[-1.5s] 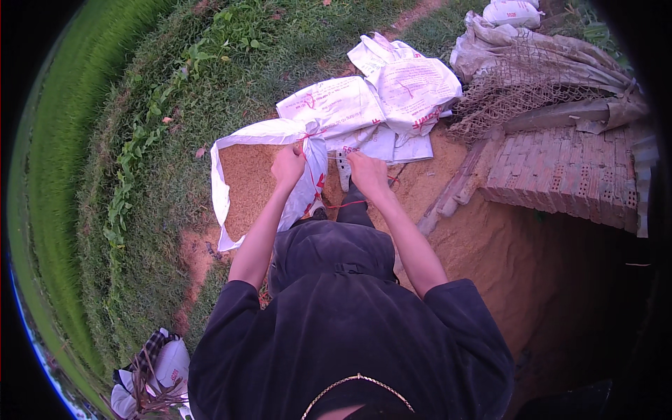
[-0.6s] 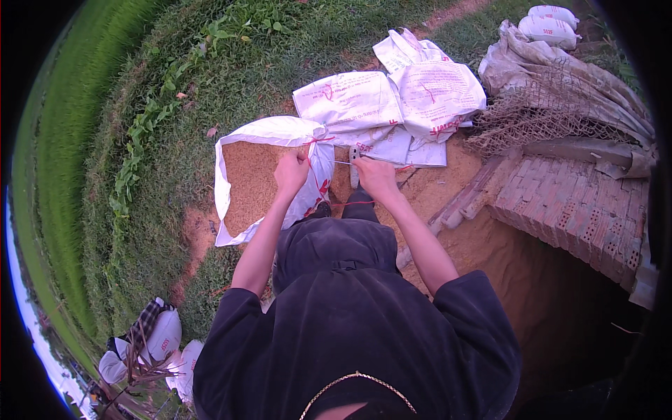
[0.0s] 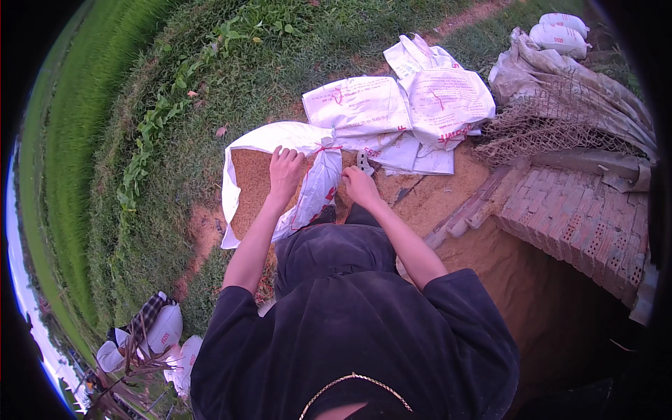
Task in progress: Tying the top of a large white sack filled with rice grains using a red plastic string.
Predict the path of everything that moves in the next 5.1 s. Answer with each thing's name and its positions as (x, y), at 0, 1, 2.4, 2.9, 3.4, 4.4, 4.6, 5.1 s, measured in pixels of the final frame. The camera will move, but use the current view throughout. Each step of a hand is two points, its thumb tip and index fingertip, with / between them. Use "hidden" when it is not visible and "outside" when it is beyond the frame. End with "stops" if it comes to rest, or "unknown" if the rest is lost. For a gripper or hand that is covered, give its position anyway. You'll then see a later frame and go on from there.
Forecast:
large open white sack of rice: (277, 178) (278, 182) (278, 183) (278, 183) (294, 194) (279, 177) stops
long metal sack needle: (338, 175) (331, 196) (300, 137) (144, 89) (205, 92) (343, 181) (344, 179) (339, 177)
red plastic string: (327, 151) (330, 153) (327, 152) (249, 120) (298, 134) (360, 126) stops
left hand: (297, 160)/(299, 155) (303, 160)/(307, 153) (292, 122)/(290, 127) (112, 85)/(118, 86) (188, 82)/(191, 81) (312, 165)/(308, 164) (313, 165)/(310, 164) (320, 164)/(316, 163)
right hand: (344, 177)/(344, 174) (337, 186)/(333, 190) (307, 180)/(310, 159) (332, 147)/(335, 131) (269, 109)/(256, 112) (355, 185)/(357, 188) (357, 187)/(358, 191) (349, 182)/(347, 187)

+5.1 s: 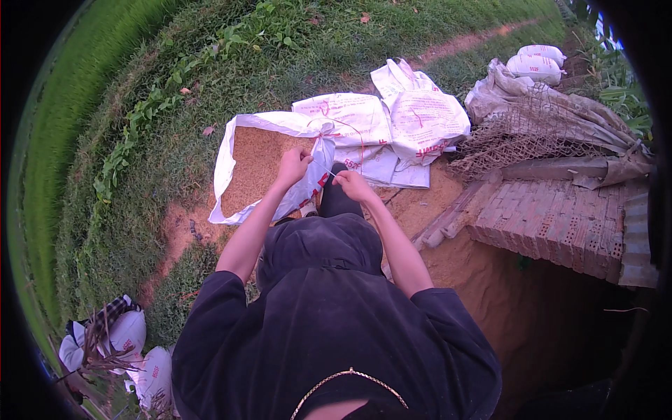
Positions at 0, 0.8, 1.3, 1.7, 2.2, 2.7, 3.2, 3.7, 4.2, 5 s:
large open white sack of rice: (268, 166) (270, 166) (261, 154) (266, 163) (276, 167) (275, 168) (275, 169) (277, 167) (272, 172) (268, 174)
long metal sack needle: (328, 172) (294, 154) (223, 80) (303, 117) (314, 164) (300, 162) (301, 163) (303, 160) (305, 149) (297, 130)
red plastic string: (351, 128) (327, 176) (277, 119) (322, 151) (321, 144) (321, 144) (322, 144) (323, 141) (321, 143) (308, 154)
left hand: (311, 158)/(307, 158) (288, 142)/(287, 147) (211, 67)/(212, 72) (283, 100)/(282, 102) (276, 147)/(280, 142) (277, 145)/(280, 142) (276, 144)/(280, 142) (278, 142)/(281, 141) (283, 150)/(287, 150) (302, 127)/(295, 128)
right hand: (337, 177)/(334, 183) (340, 175)/(351, 168) (301, 119)/(305, 98) (326, 136)/(321, 145) (324, 174)/(324, 182) (307, 174)/(305, 181) (304, 176)/(302, 182) (307, 174)/(305, 179) (307, 151)/(304, 157) (306, 132)/(303, 140)

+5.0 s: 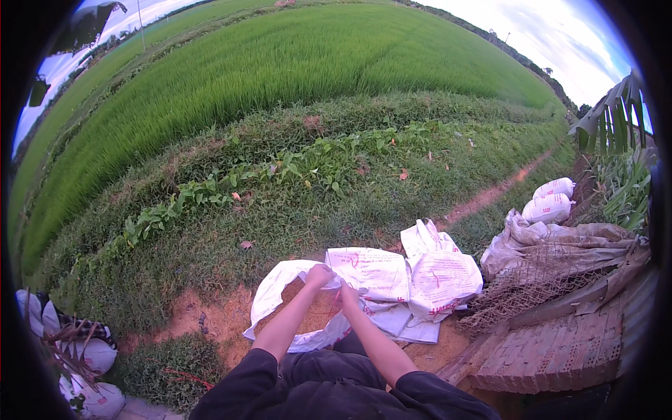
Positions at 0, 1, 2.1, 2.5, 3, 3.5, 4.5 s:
large open white sack of rice: (298, 307) (310, 304) (311, 308) (306, 310) (312, 327) (306, 308) (301, 302)
long metal sack needle: (334, 277) (328, 227) (354, 218) (333, 201) (293, 183) (385, 298) (335, 328)
red plastic string: (338, 300) (333, 267) (342, 280) (348, 274) (319, 260) (366, 302) (346, 301)
left hand: (339, 276)/(333, 274) (328, 212)/(326, 216) (328, 276)/(331, 275) (326, 301)/(329, 297) (337, 333)/(338, 328) (333, 322)/(325, 314) (324, 314)/(320, 314)
right hand: (342, 282)/(337, 288) (351, 248)/(352, 242) (355, 231)/(348, 235) (341, 222)/(336, 229) (300, 195)/(297, 201) (393, 306)/(390, 310) (343, 335)/(341, 339)

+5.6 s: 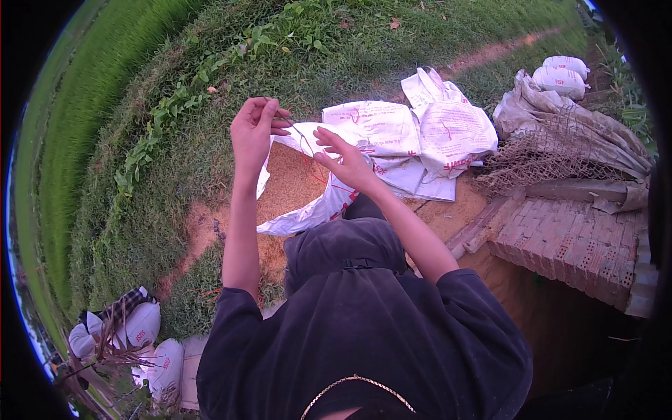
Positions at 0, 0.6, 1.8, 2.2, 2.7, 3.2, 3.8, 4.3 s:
large open white sack of rice: (300, 181) (306, 179) (309, 185) (308, 183) (306, 184) (318, 183) (307, 186) (307, 186)
long metal sack needle: (293, 127) (376, 103) (325, 182) (312, 152) (309, 146) (291, 90) (337, 115) (360, 118)
red plastic string: (313, 170) (325, 171) (342, 181) (338, 194) (318, 181) (312, 142) (324, 152) (322, 112)
left hand: (272, 102)/(275, 104) (299, 179)/(299, 180) (305, 167)/(305, 168) (306, 166)/(306, 165) (316, 146)/(310, 146) (296, 85)/(292, 89) (331, 116)/(324, 116) (330, 107)/(326, 87)
right hand: (320, 151)/(318, 135) (367, 121)/(352, 123) (326, 188)/(323, 192) (316, 164)/(313, 169) (315, 156)/(311, 163) (326, 163)/(328, 172) (343, 111)/(340, 116) (346, 133)/(340, 137)

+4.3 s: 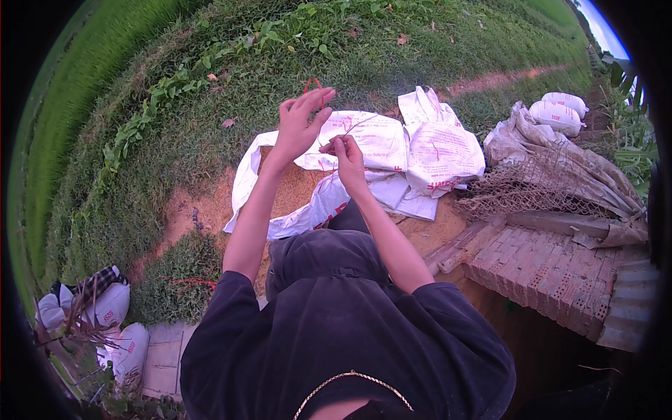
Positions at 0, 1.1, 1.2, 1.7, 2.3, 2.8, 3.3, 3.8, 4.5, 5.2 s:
long metal sack needle: (353, 127) (337, 152) (335, 185) (323, 210) (310, 201) (260, 148) (318, 156) (320, 151) (325, 162) (305, 178)
red plastic string: (317, 115) (354, 228) (343, 240) (346, 249) (332, 244) (294, 180) (312, 178) (290, 188) (292, 206) (309, 208)
left hand: (326, 111)/(325, 91) (313, 204)/(304, 198) (306, 208)/(300, 205) (298, 202)/(294, 200) (302, 193)/(301, 203) (259, 134)/(262, 139) (315, 182)/(310, 166) (275, 197)/(274, 193) (241, 219)/(219, 213) (170, 253)/(165, 253)
right hand: (337, 140)/(331, 142) (347, 169)/(343, 170) (343, 193)/(341, 193) (332, 217)/(333, 216) (312, 207)/(314, 207) (318, 194)/(318, 186) (316, 177)/(312, 177) (313, 176)/(309, 172) (327, 183)/(325, 181) (309, 191)/(311, 195)

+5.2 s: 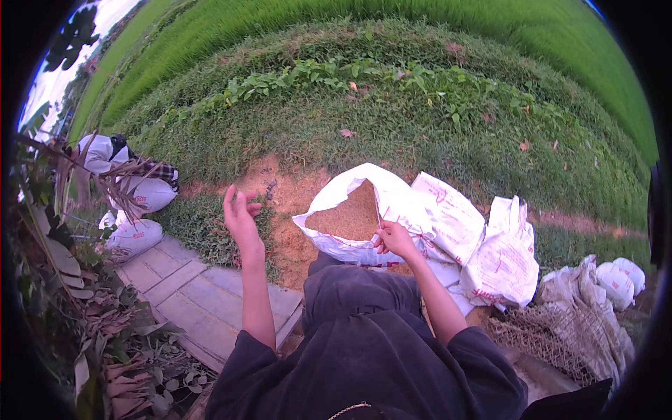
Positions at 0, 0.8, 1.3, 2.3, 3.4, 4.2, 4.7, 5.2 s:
large open white sack of rice: (355, 216) (370, 222) (370, 223) (369, 222) (368, 223) (364, 226) (367, 233) (364, 234)
long metal sack needle: (383, 218) (368, 229) (368, 232) (370, 229) (381, 202) (413, 188) (411, 216) (392, 205)
red plastic string: (370, 244) (387, 232) (387, 235) (383, 233) (392, 233) (388, 214) (390, 235) (385, 236)
left hand: (243, 194)/(238, 191) (364, 200)/(362, 203) (363, 201)/(365, 203) (362, 201)/(365, 201) (363, 206)/(357, 202) (364, 217)/(354, 216) (364, 227)/(356, 227) (363, 229)/(354, 231)
right hand: (379, 230)/(378, 235) (365, 238)/(362, 242) (366, 240)/(367, 243) (364, 236)/(362, 239) (368, 222)/(373, 225) (416, 180)/(410, 190) (414, 210)/(410, 211) (388, 210)/(387, 212)

